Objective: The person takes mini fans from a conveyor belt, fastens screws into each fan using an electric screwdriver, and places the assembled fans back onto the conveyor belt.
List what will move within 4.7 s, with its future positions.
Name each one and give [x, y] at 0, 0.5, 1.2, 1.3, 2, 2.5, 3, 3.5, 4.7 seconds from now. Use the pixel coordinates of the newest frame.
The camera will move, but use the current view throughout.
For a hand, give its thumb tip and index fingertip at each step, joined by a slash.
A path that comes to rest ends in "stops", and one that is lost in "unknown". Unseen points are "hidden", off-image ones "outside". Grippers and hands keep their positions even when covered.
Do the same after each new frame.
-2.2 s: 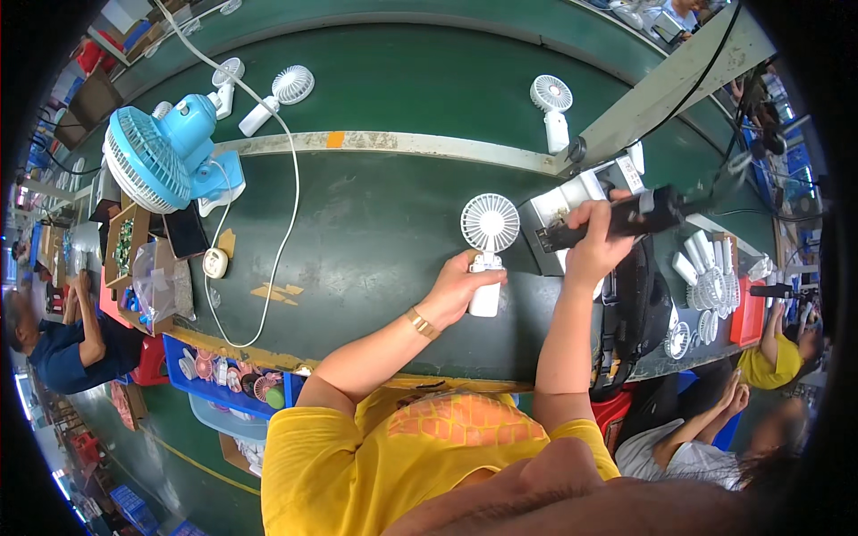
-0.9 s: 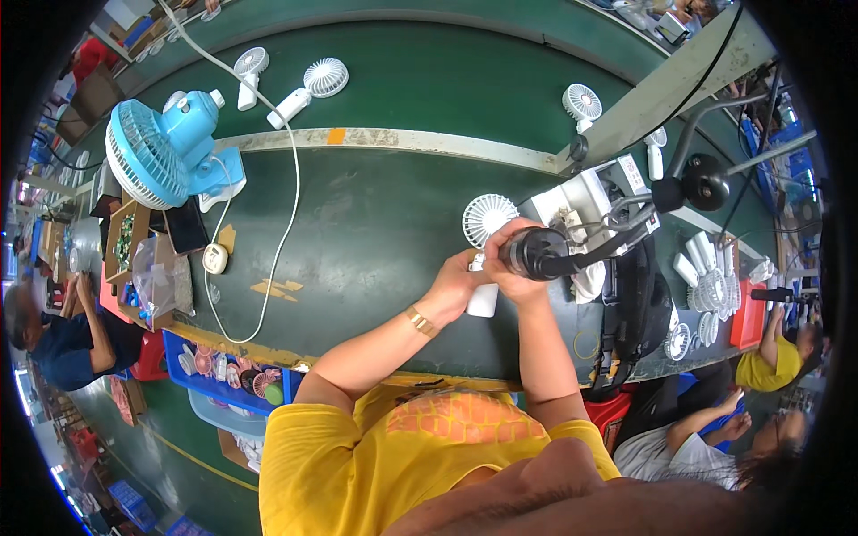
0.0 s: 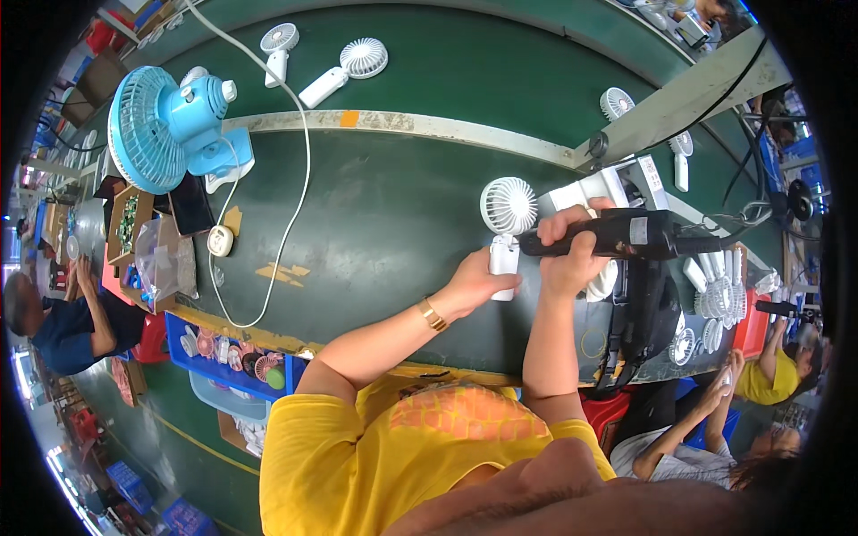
black electric screwdriver: [603, 234] [578, 230] [604, 242] [604, 251] [606, 263] [615, 262] [628, 261] [609, 242] [613, 245]
white mini fan: [507, 234] [508, 235] [519, 72] stops
white mini fan: [346, 71] [346, 71] [346, 71] [346, 71] [346, 71] [346, 71] [346, 71] [346, 71] [531, 243]
left hand: [519, 279]/[516, 261] [519, 279]/[517, 265] [509, 177]/[501, 152] [491, 197]/[493, 187] [503, 265]/[507, 261] [504, 284]/[507, 274] [506, 274]/[509, 265] [506, 273]/[512, 264] [518, 267]/[516, 257]
right hand: [583, 230]/[594, 197] [551, 230]/[564, 200] [560, 244]/[593, 212] [558, 253]/[588, 220] [568, 268]/[600, 231] [582, 275]/[600, 227] [613, 275]/[625, 222] [590, 268]/[598, 205] [585, 245]/[603, 208]

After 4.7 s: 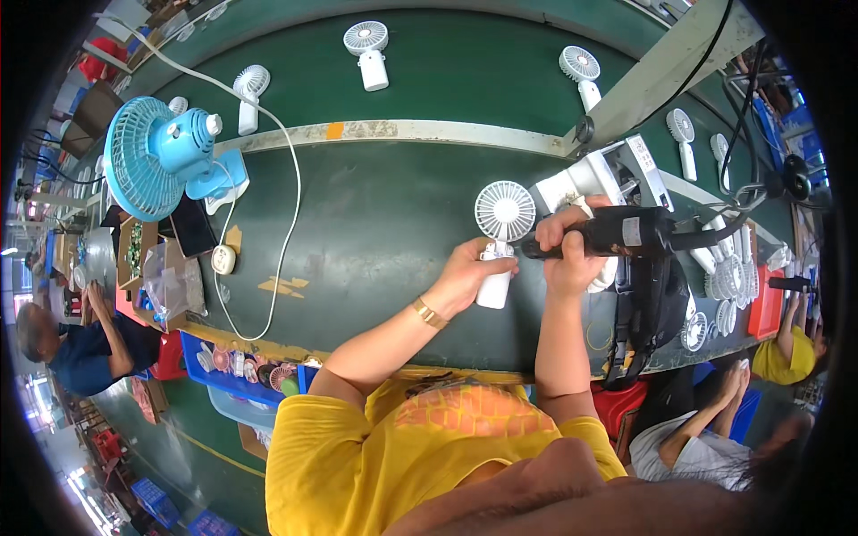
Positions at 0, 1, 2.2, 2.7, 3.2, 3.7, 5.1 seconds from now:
black electric screwdriver: [603, 233] [635, 222] [575, 221] [621, 224] [623, 198] [616, 223] [585, 231]
white mini fan: [500, 241] [497, 234] [498, 230] [475, 207] [548, 70] stops
white mini fan: [249, 96] [249, 96] [249, 96] [249, 96] [310, 81] [475, 215] hidden
left hand: [513, 263]/[511, 253] [511, 262]/[507, 248] [519, 278]/[514, 260] [503, 250]/[494, 226] [327, 94]/[310, 94] [499, 242]/[499, 229] unknown
right hand: [572, 236]/[590, 194] [584, 194]/[611, 183] [532, 215]/[556, 193] [575, 206]/[609, 186] [574, 186]/[610, 159] [591, 227]/[600, 189] [534, 242]/[558, 200]

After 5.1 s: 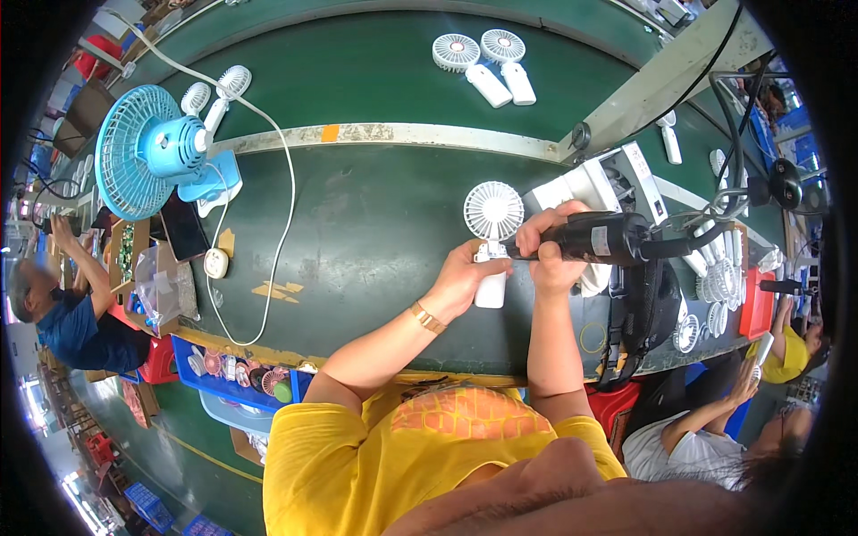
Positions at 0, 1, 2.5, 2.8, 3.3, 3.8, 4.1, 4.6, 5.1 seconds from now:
black electric screwdriver: [583, 237] [632, 239] [610, 237] [593, 251] [636, 214] [616, 225] [603, 232] [529, 245] [641, 226]
white mini fan: hidden [495, 238] [493, 157] [516, 80] stops
white mini fan: [227, 96] [227, 96] [227, 96] [227, 96] [304, 70] [512, 240] [511, 243] stops
right hand: [533, 249]/[557, 207] [589, 212]/[612, 203] [580, 232]/[599, 206] [566, 248]/[584, 214] [583, 200]/[617, 177] [577, 220]/[594, 192] [569, 231]/[583, 199] [481, 250]/[502, 227] [594, 199]/[621, 192]

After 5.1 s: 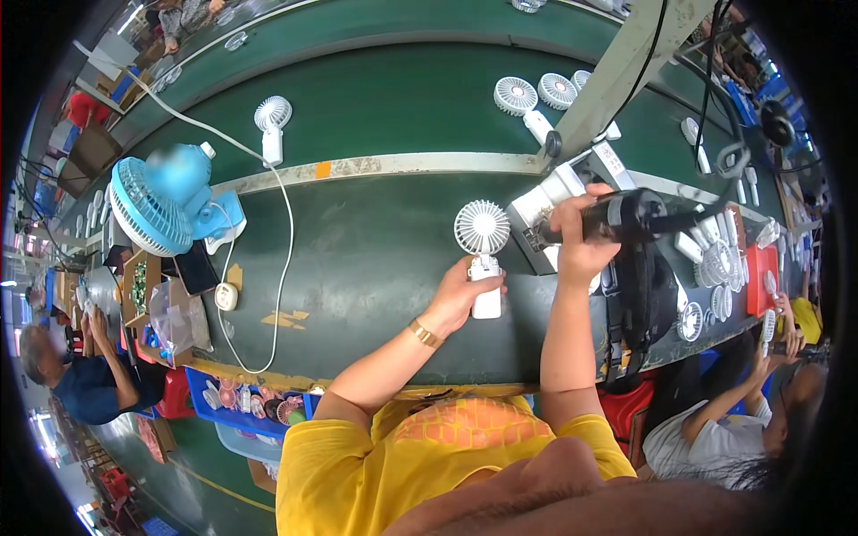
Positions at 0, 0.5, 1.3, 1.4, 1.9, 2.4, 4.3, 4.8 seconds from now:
black electric screwdriver: [614, 218] [568, 233] [575, 228] [590, 215] [557, 191] [588, 218] [578, 225] [549, 233]
white mini fan: [484, 255] [481, 251] [510, 239] [507, 197] [497, 92] stops
white mini fan: [272, 127] [272, 127] [272, 127] [272, 127] [307, 119] [495, 232] [477, 251] [478, 253]
left hand: [500, 280]/[495, 265] [507, 290]/[502, 274] [497, 281]/[488, 259] [482, 238]/[473, 216] [311, 134]/[296, 135] [486, 265]/[483, 254] [507, 292]/[502, 272] [510, 296]/[507, 281]
right hand: [564, 201]/[590, 190] [533, 238]/[544, 205] [511, 227]/[542, 205] [532, 209]/[563, 188] [520, 205]/[554, 174] [537, 218]/[555, 193] [543, 220]/[557, 196] [509, 236]/[524, 214]

